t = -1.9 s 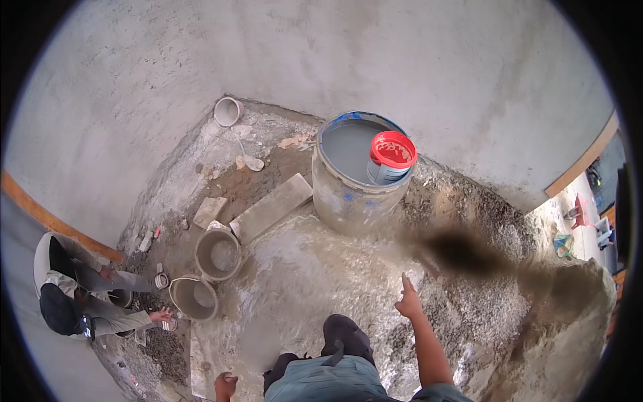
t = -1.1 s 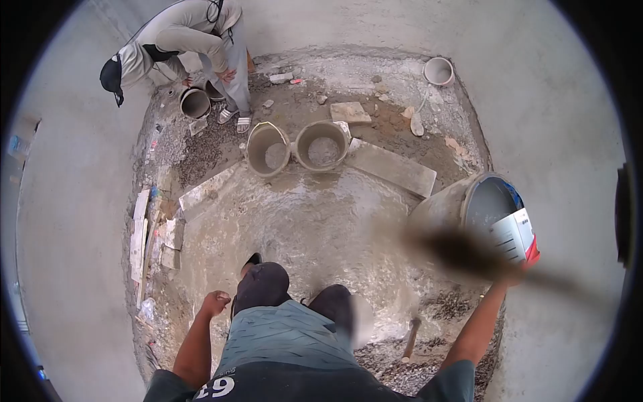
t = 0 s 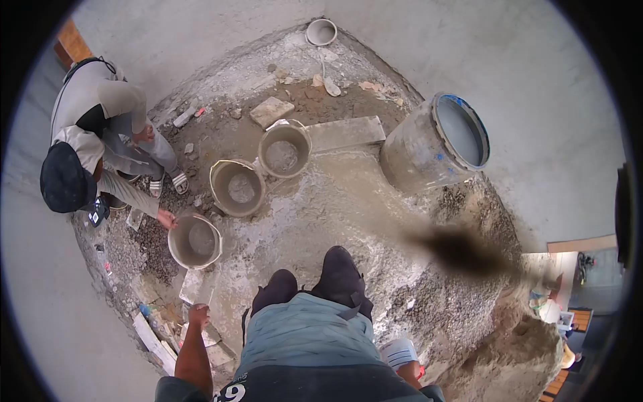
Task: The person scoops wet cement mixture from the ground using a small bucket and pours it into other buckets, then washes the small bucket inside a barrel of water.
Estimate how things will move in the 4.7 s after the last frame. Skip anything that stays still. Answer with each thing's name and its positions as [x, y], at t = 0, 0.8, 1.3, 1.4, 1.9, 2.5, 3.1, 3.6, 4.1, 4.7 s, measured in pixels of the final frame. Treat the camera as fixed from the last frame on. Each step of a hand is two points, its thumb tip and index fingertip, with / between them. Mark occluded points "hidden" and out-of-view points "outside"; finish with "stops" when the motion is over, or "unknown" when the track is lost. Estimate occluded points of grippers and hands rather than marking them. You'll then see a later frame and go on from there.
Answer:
small red and white paint bucket: [401, 358] [454, 277] [466, 272] [467, 273] [454, 274] [462, 284] [458, 289] [421, 299] [394, 275] [368, 195]
left hand: [208, 307]/[207, 306] [392, 270]/[386, 255] [457, 250]/[450, 243] [459, 252]/[452, 245] [445, 256]/[441, 250] [452, 261]/[448, 254] [468, 304]/[480, 303] [426, 299]/[415, 282] [395, 296]/[388, 281] [363, 209]/[363, 209]
right hand: [418, 356]/[415, 360] [433, 309]/[438, 302] [446, 307]/[450, 300] [448, 308]/[449, 300] [482, 317]/[496, 309] [472, 305]/[477, 290] [460, 298]/[449, 296] [426, 308]/[430, 304] [410, 284]/[406, 285] [374, 189]/[384, 188]

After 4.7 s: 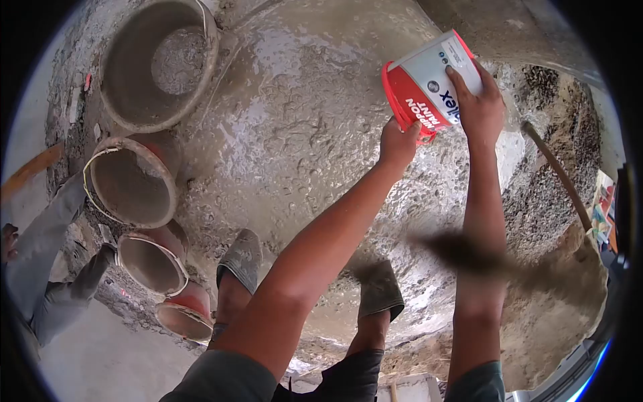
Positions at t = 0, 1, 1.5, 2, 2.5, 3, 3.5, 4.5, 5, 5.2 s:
small red and white paint bucket: [432, 85] [339, 210] [303, 248] [160, 156] [126, 84] [291, 153] [366, 76] [323, 224] [214, 243] [165, 229]
left hand: [420, 122]/[418, 117] [342, 229]/[341, 231] [295, 291]/[285, 286] [83, 155]/[90, 137] [98, 57]/[110, 63] [221, 129]/[232, 133] [354, 92]/[356, 92] [327, 251]/[324, 250] [164, 288]/[158, 278] [109, 251]/[109, 249]
right hand: [451, 70]/[475, 65] [333, 181]/[345, 177] [352, 195]/[326, 203] [245, 134]/[210, 132] [137, 65]/[176, 66] [391, 149]/[393, 144] [362, 48]/[385, 36] [332, 191]/[337, 199] [268, 210]/[246, 219] [232, 216]/[211, 221]

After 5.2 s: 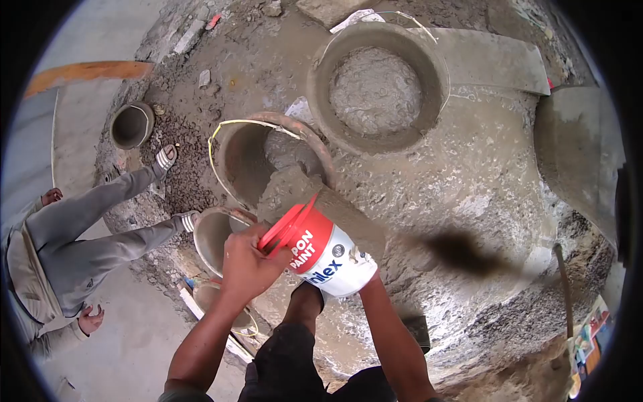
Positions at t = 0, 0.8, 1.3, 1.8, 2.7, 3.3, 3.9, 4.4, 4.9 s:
small red and white paint bucket: [323, 241] [320, 247] [538, 261] [489, 248] [417, 291] [272, 273] [223, 268] [299, 296] [544, 291]
left hand: [289, 251]/[280, 245] [250, 196]/[262, 193] [519, 249]/[518, 250] [478, 256]/[477, 260] [424, 317]/[420, 310] [237, 301]/[232, 294] [194, 263]/[200, 261] [229, 269]/[246, 258] [536, 277]/[533, 279]
right hand: [366, 248]/[342, 243] [382, 277]/[399, 259] [566, 268]/[562, 260] [494, 238]/[499, 230] [451, 266]/[428, 267] [330, 244]/[305, 245] [236, 276]/[240, 250] [351, 314]/[361, 288] [559, 302]/[557, 292]

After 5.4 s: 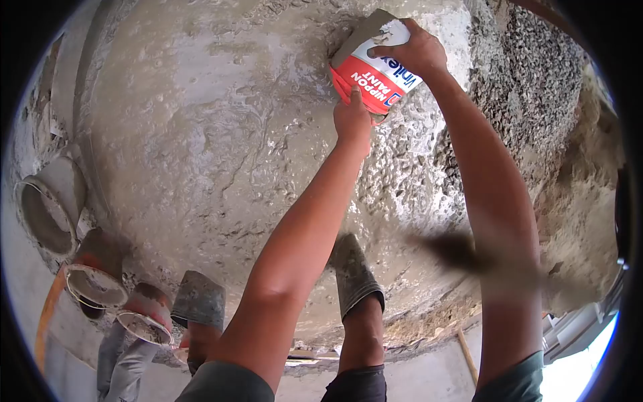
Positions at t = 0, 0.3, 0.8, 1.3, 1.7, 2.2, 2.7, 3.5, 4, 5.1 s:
small red and white paint bucket: [378, 64] [319, 134] [266, 223] [270, 294] [238, 334] [184, 363] [189, 375] [156, 393] hidden hidden
left hand: [354, 86]/[366, 93] [304, 160]/[313, 162] [258, 250]/[263, 250] [282, 330]/[276, 327] [231, 389]/[222, 380] [177, 400]/[179, 398] [194, 386]/[194, 385] [159, 401]/[160, 394] unknown
right hand: [374, 54]/[402, 28] [320, 128]/[345, 94] [260, 220]/[273, 181] [304, 280]/[302, 250] [294, 282]/[281, 276] [181, 313]/[185, 319] [175, 365]/[184, 356] [144, 388]/[140, 371] [542, 275]/[536, 257] [546, 334]/[543, 317]

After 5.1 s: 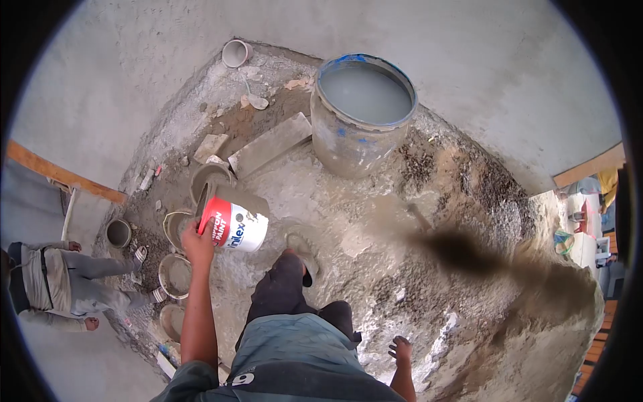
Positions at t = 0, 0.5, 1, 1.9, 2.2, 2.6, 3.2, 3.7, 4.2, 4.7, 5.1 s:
small red and white paint bucket: [232, 218] [207, 157] [180, 163] [230, 114] [302, 49] [374, 50] [362, 107] [367, 117] [369, 103] stops
left hand: [210, 220]/[204, 221] [191, 159]/[187, 163] [168, 169]/[168, 175] [210, 116]/[210, 124] [280, 51]/[279, 58] [352, 52]/[353, 58] [349, 112]/[349, 117] [357, 108]/[356, 115] [348, 100]/[346, 107] [351, 122]/[345, 125] [345, 106]/[340, 110]
right hand: [396, 338]/[397, 336] [387, 283]/[386, 281] [386, 210]/[388, 214] [356, 126]/[362, 127] [359, 99]/[359, 104] [389, 51]/[398, 52] [372, 105]/[384, 102] [383, 131]/[384, 136] [381, 96]/[392, 97] [354, 94]/[358, 86] [374, 88]/[378, 85]

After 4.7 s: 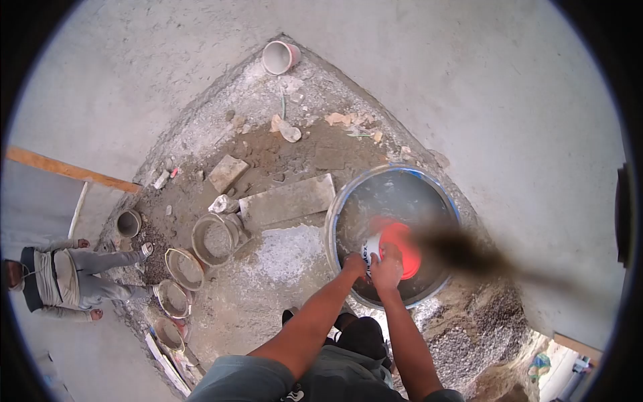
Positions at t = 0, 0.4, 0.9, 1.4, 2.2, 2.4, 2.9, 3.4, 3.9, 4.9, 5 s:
small red and white paint bucket: [390, 253] [386, 255] [387, 259] [393, 255] [386, 262] [372, 259] [382, 265] [393, 241] [432, 226] [419, 263] [418, 263]
left hand: [362, 265]/[357, 260] [362, 248]/[356, 246] [375, 258]/[371, 258] [375, 284]/[370, 281] [241, 333]/[236, 331] [252, 358]/[249, 358] [265, 355]/[263, 355] [260, 356]/[259, 354] [256, 346]/[256, 344] [259, 334]/[257, 333] [260, 334]/[258, 333]
right hand: [374, 257]/[383, 249] [407, 243]/[415, 240] [402, 265]/[409, 265] [378, 263]/[384, 247] [371, 285]/[377, 278] [370, 275]/[373, 267] [401, 255]/[400, 255] [423, 255]/[408, 246] [452, 255]/[441, 242] [402, 293]/[411, 283] [401, 294]/[410, 283]

